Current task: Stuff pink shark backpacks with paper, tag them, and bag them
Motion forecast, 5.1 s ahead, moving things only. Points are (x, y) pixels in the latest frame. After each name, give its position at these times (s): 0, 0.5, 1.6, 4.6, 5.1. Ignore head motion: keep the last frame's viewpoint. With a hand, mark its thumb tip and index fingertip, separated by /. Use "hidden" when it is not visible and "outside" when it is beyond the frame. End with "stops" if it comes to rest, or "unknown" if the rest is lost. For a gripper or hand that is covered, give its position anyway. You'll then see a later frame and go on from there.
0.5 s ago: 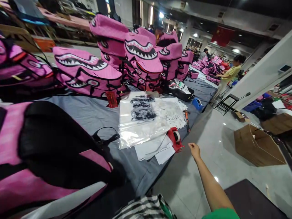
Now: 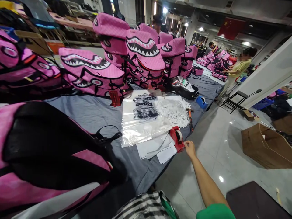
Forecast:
pink shark backpack: hidden outside outside (72, 174) (71, 163)
right hand: (184, 142)/(186, 145) (134, 157)/(140, 162) outside unknown

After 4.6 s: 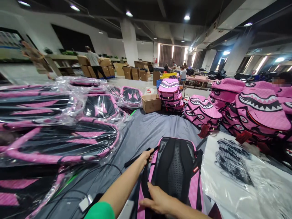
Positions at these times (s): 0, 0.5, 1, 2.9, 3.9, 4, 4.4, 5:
pink shark backpack: (172, 179) (172, 168) (171, 165) (172, 171) (173, 157) (170, 150) (171, 157) (172, 167)
left hand: (156, 147)/(154, 154) (147, 148)/(149, 153) (145, 141)/(145, 145) (193, 161)/(197, 151) (163, 145)/(163, 147) (162, 137)/(160, 138) unknown

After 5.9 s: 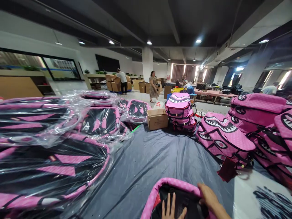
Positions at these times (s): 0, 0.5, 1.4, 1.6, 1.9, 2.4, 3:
pink shark backpack: (178, 204) outside outside outside outside outside outside
right hand: (206, 203)/(196, 191) outside outside outside outside outside outside

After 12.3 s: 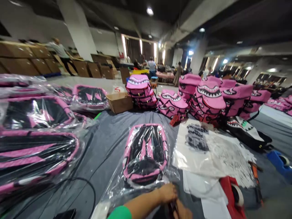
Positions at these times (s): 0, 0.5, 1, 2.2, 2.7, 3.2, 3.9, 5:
clear plastic bag: (142, 165) (142, 165) (142, 161) (148, 156) (149, 161) (149, 166) (144, 174) (144, 171)

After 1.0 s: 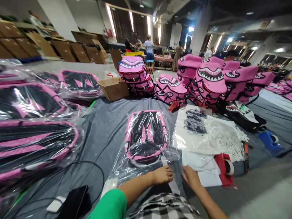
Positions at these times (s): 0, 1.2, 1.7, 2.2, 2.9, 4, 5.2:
clear plastic bag: (143, 146) (148, 142) (149, 146) (150, 151) (145, 157) (145, 155) (144, 147)
left hand: (170, 181)/(170, 183) (167, 151)/(171, 149) unknown
right hand: (180, 174)/(178, 166) (171, 147)/(168, 143) unknown

